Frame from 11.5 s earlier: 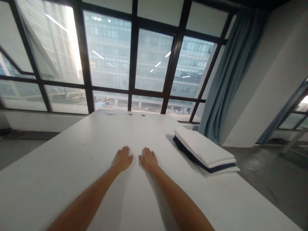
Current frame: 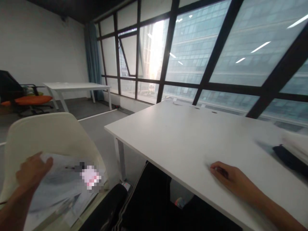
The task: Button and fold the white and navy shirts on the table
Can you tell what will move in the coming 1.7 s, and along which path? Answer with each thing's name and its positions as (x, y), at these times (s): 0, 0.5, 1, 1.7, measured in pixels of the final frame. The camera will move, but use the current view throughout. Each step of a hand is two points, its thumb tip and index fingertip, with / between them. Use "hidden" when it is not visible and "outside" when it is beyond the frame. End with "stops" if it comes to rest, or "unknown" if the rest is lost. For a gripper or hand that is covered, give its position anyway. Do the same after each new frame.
white button-up shirt: (297, 141) (297, 141) outside outside
left hand: (53, 155)/(45, 156) (194, 140)/(193, 140) (191, 148)/(193, 146) (193, 147)/(192, 145)
right hand: (210, 169)/(209, 172) (218, 155)/(215, 156) outside outside

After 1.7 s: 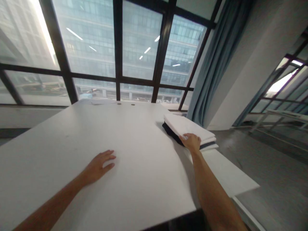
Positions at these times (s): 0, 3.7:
white button-up shirt: (189, 128) (132, 117)
left hand: (113, 164)/(115, 158) (110, 144)/(112, 140)
right hand: (181, 136)/(184, 136) (137, 125)/(140, 125)

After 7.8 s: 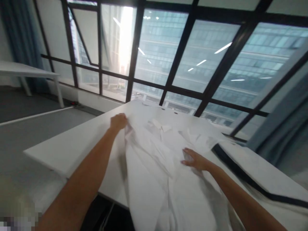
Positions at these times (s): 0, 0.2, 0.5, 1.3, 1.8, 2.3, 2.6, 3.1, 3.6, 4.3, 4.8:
white button-up shirt: (169, 180) (174, 181) (174, 182) (162, 155) (165, 154) (165, 154) (166, 155) (167, 156) (165, 156) (162, 159) (169, 170)
left hand: (125, 121)/(125, 122) (110, 112)/(109, 109) (167, 152)/(165, 146) (158, 126)/(157, 128) (155, 129)/(154, 127) unknown
right hand: (183, 162)/(182, 151) (194, 174)/(191, 160) (178, 150)/(178, 145) (172, 131)/(173, 135) (180, 137)/(182, 138) (186, 138)/(182, 136) (184, 136)/(184, 136) (181, 136)/(182, 135) (177, 127)/(177, 127) (168, 144)/(169, 140) unknown

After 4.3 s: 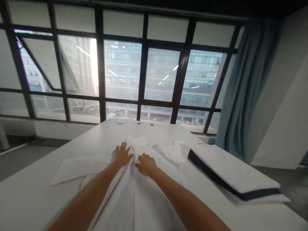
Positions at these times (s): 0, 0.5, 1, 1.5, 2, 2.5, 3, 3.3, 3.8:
white button-up shirt: (134, 187) (141, 201) (141, 197) (142, 204) (143, 202) (143, 205) (144, 208) (148, 207) (147, 222)
left hand: (132, 154)/(132, 149) (134, 173)/(136, 173) (137, 166)/(137, 171) (137, 167)/(137, 172) (137, 167)/(137, 170) (138, 170)/(138, 172) (136, 168)/(138, 169) (131, 162)/(133, 165) (140, 183)/(136, 184)

